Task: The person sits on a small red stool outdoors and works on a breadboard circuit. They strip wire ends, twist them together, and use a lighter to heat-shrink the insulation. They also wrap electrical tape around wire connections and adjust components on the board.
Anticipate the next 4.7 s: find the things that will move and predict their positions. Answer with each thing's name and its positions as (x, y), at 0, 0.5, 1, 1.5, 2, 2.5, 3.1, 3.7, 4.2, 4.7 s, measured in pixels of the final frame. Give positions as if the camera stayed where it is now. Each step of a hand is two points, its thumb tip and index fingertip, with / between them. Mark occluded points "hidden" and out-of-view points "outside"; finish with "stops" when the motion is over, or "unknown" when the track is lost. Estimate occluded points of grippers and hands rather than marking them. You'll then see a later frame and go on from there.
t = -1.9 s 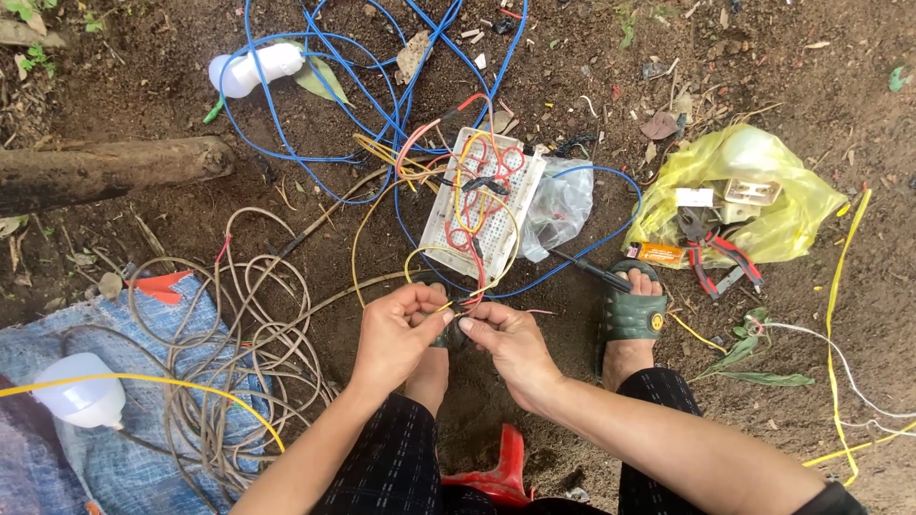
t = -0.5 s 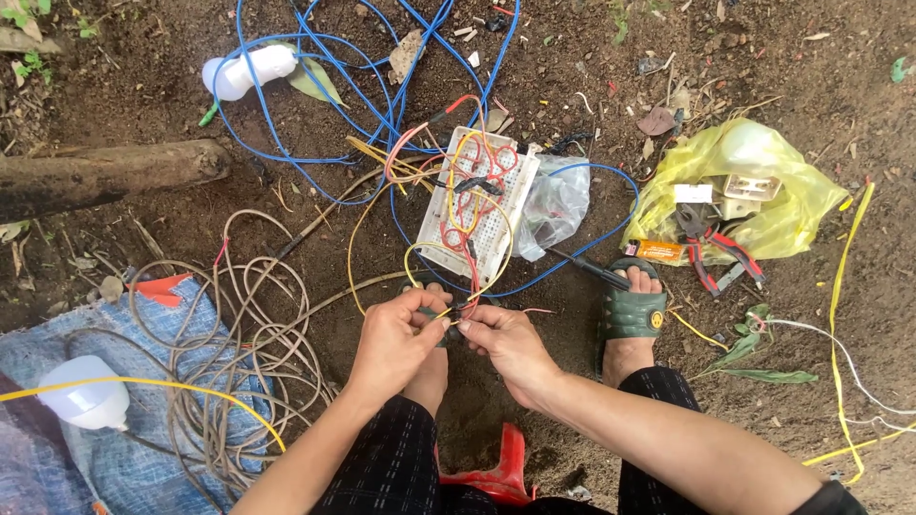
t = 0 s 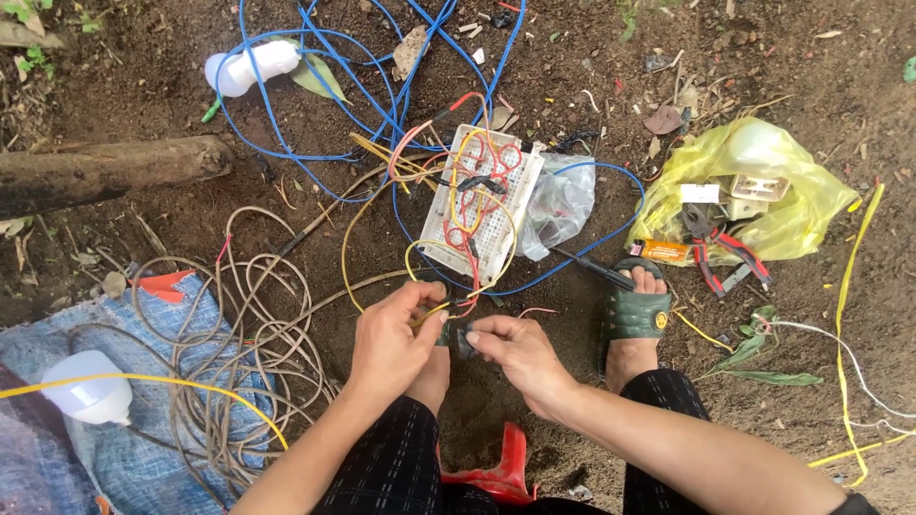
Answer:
joined yellow and red wires: (449, 306) (446, 305) (446, 306) (457, 323) (455, 310) (458, 310) (454, 300) (451, 305) (465, 308) (472, 314)
black strip of tape: (464, 340) (469, 357) (472, 348) (475, 341) (493, 329) (567, 288) (511, 326) (462, 313) (483, 326) (556, 277)
left hand: (437, 317)/(440, 298) (458, 354)/(454, 341) (430, 321)/(430, 314) (447, 332)/(446, 327) (439, 315)/(441, 312) (441, 319)/(443, 314) (434, 303)/(442, 285) (431, 302)/(442, 281) (439, 301)/(460, 305) (446, 321)/(463, 317)
right hand: (468, 338)/(462, 337) (480, 364)/(473, 361) (480, 349)/(471, 347) (487, 347)/(476, 345) (503, 332)/(494, 328) (574, 292)/(571, 282) (521, 329)/(512, 325) (476, 344)/(468, 346) (501, 342)/(493, 341) (559, 303)/(556, 298)

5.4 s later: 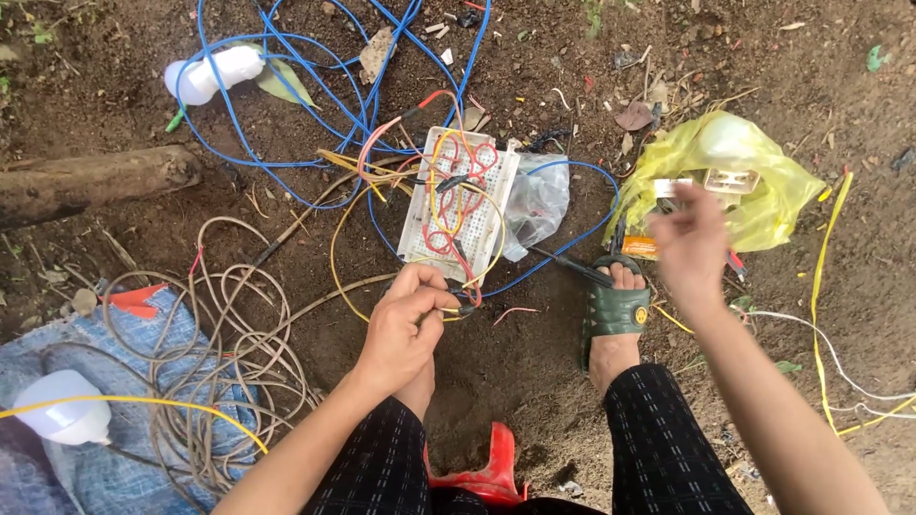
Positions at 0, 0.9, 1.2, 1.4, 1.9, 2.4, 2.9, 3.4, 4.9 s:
joined yellow and red wires: (461, 306) (475, 311) (475, 307) (476, 304) (474, 303) (482, 306) (478, 308) (479, 305) (467, 298)
left hand: (436, 310)/(456, 310) (467, 323)/(480, 314) (477, 317)/(474, 317) (477, 317)/(474, 317) (469, 320)/(476, 321) (475, 314)/(471, 310) (467, 314)/(472, 311) (473, 318)/(471, 318) (461, 308)/(459, 299)
right hand: (656, 216)/(676, 186) (483, 321)/(486, 322) (487, 315)/(487, 315) (496, 317)/(494, 314) (489, 316)/(483, 288) (504, 305)/(493, 290) (488, 326)/(482, 330) (488, 340)/(484, 305) (628, 257)/(637, 236)

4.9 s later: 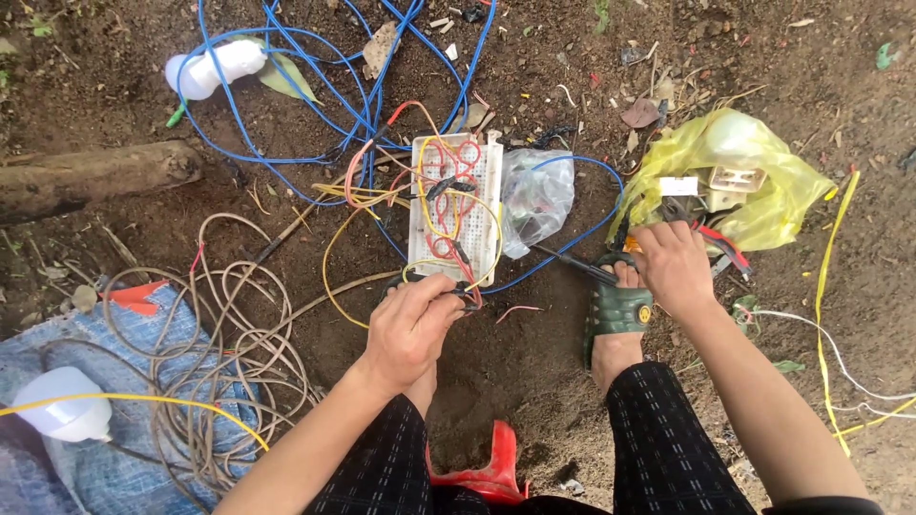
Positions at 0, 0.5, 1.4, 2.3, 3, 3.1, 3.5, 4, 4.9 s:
orange lighter: (634, 243) (665, 264) (502, 308) (500, 301) (501, 327) (509, 319) (568, 307) (524, 320) (516, 311)
left hand: (462, 306)/(460, 298) (462, 308)/(459, 301) (481, 315)/(482, 303) (476, 316)/(473, 311) (477, 316)/(478, 312) (477, 317)/(476, 311) (471, 315)/(483, 305) (472, 297)/(468, 288) (449, 297)/(449, 289)
right hand: (628, 253)/(638, 232) (658, 278)/(664, 256) (512, 285)/(530, 312) (506, 288)/(516, 299) (497, 324)/(489, 321) (495, 346)/(482, 321) (535, 310)/(534, 302) (497, 324)/(488, 297) (517, 321)/(506, 316)

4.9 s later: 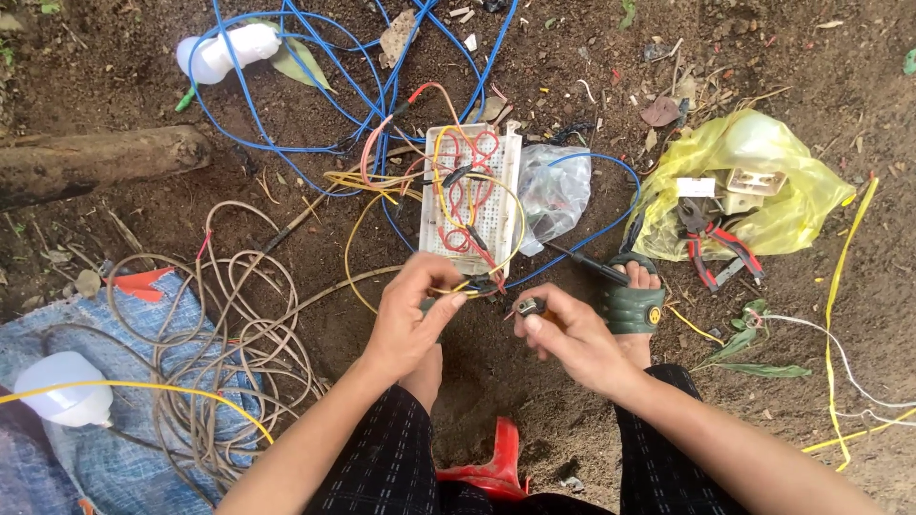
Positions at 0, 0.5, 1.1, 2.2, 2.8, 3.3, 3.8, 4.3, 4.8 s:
joined yellow and red wires: (478, 286) (469, 286) (468, 287) (480, 309) (483, 311) (492, 314) (491, 312) (489, 302) (487, 302)
orange lighter: (531, 309) (531, 315) hidden (511, 302) (510, 306) (525, 358) (535, 348) (551, 314) (518, 345)
left hand: (461, 293)/(461, 285) (445, 292)/(455, 282) (445, 306)/(457, 282) (461, 319)/(454, 321) (464, 324)/(459, 323) (476, 325)/(473, 329) (474, 316)/(469, 318) (476, 309)/(470, 306) (480, 313)/(478, 311)
right hand: (528, 319)/(516, 314) (542, 300)/(517, 324) (510, 304)/(515, 330) (498, 287)/(513, 284) (497, 290)/(510, 277) (502, 331)/(500, 322) (500, 334)/(500, 320) (511, 313)/(498, 287) (488, 309)/(494, 309)

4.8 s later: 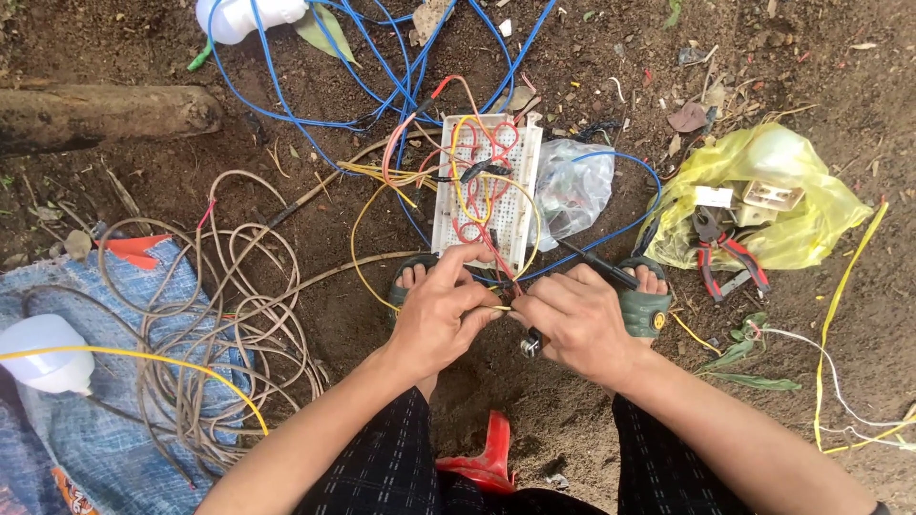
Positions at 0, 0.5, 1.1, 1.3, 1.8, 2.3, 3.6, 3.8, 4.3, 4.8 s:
white perforated circuit box: (487, 192) (489, 190) (526, 190) (526, 190) (526, 190) (526, 190) (518, 174) stops
joined yellow and red wires: (507, 299) (503, 292) (494, 280) (494, 280) (494, 280) (526, 265) (514, 257) (511, 257) (507, 257) (504, 262)
orange lighter: (531, 345) (609, 284) (749, 238) (722, 230) (705, 232) (690, 233) stops
left hand: (499, 310)/(497, 308) (491, 303)/(494, 297) (500, 349)/(501, 336) (517, 342)/(518, 333) unknown
right hand: (511, 307)/(515, 307) (577, 286)/(581, 266) (732, 240)/(756, 231) (708, 237)/(736, 222) (680, 232)/(685, 241) (560, 288)/(561, 265) (552, 263)/(544, 252) (548, 268)/(538, 256) (543, 268)/(530, 239) (539, 271)/(522, 252)

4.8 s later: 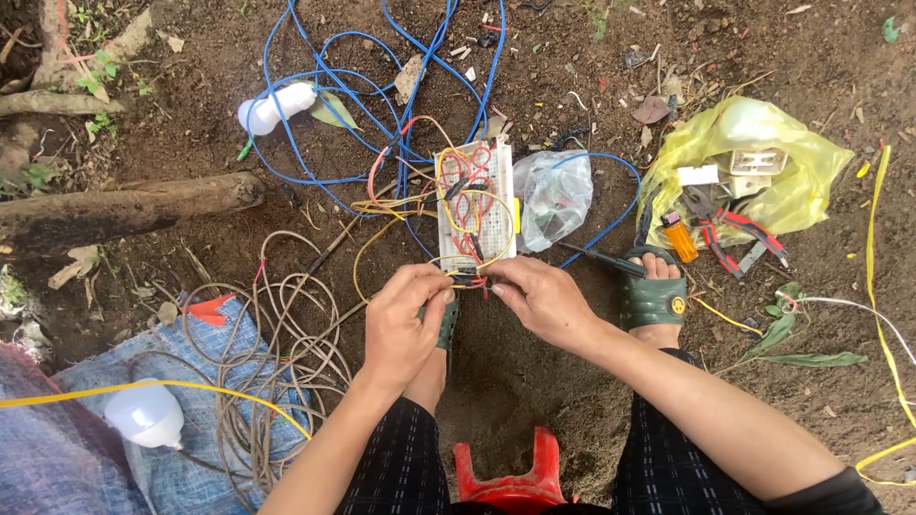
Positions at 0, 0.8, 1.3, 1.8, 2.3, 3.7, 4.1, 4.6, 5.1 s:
joined yellow and red wires: (471, 282) (446, 279) (443, 279) (463, 279) (463, 285) (462, 283) (473, 289) stops
left hand: (445, 290)/(454, 285) (423, 294)/(424, 270) (417, 295)/(419, 271) (426, 292)/(442, 282) (440, 296)/(444, 295) (454, 298)/(460, 295) (470, 310)/(467, 300) (476, 306)/(468, 304) (468, 303)/(470, 296)
right hand: (497, 284)/(483, 271) (487, 263)/(473, 245) (479, 269)/(477, 269) (509, 283)/(506, 285) (503, 277)/(499, 283) (501, 273)/(498, 270) (666, 235)/(667, 222) (644, 203)/(659, 206) (657, 213)/(664, 207)

